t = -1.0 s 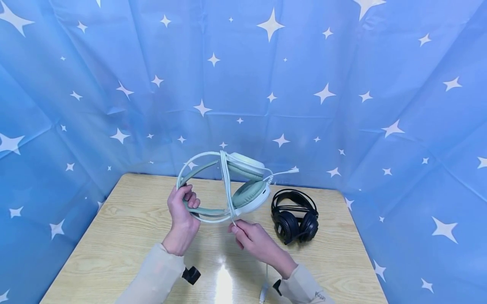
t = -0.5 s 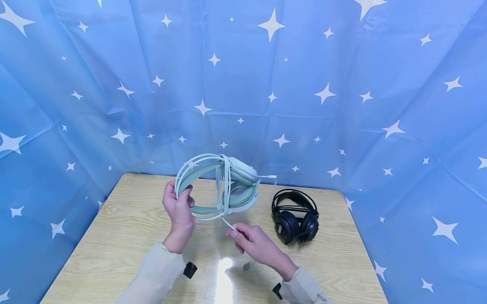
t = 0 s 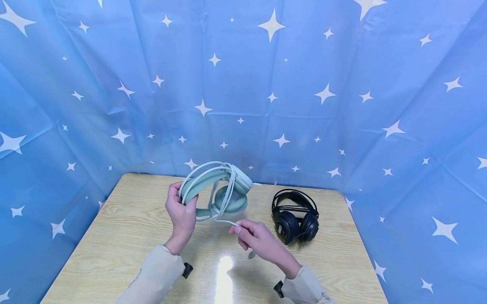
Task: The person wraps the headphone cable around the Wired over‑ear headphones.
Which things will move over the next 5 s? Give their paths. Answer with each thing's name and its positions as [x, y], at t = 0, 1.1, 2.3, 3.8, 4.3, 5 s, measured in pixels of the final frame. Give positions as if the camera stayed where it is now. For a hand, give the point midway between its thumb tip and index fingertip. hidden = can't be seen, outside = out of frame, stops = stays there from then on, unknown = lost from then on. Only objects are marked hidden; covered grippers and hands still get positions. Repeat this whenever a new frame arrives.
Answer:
mint green and white wired headphones: [218, 192] [224, 219] [226, 235] [229, 231] stops
left hand: [198, 190] [212, 201] [219, 206] [228, 201] stops
right hand: [239, 233] [261, 216] [257, 215] stops

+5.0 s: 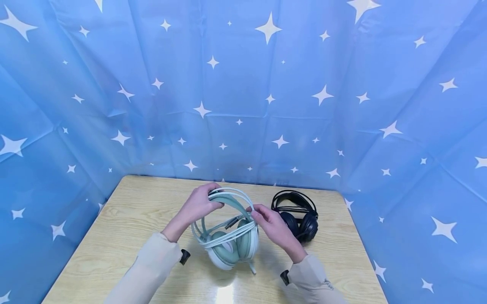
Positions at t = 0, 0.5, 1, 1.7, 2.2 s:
mint green and white wired headphones: [228, 232] [225, 236] [229, 224] [228, 215] [228, 216]
left hand: [229, 200] [226, 204] [210, 195] [201, 212] [196, 217]

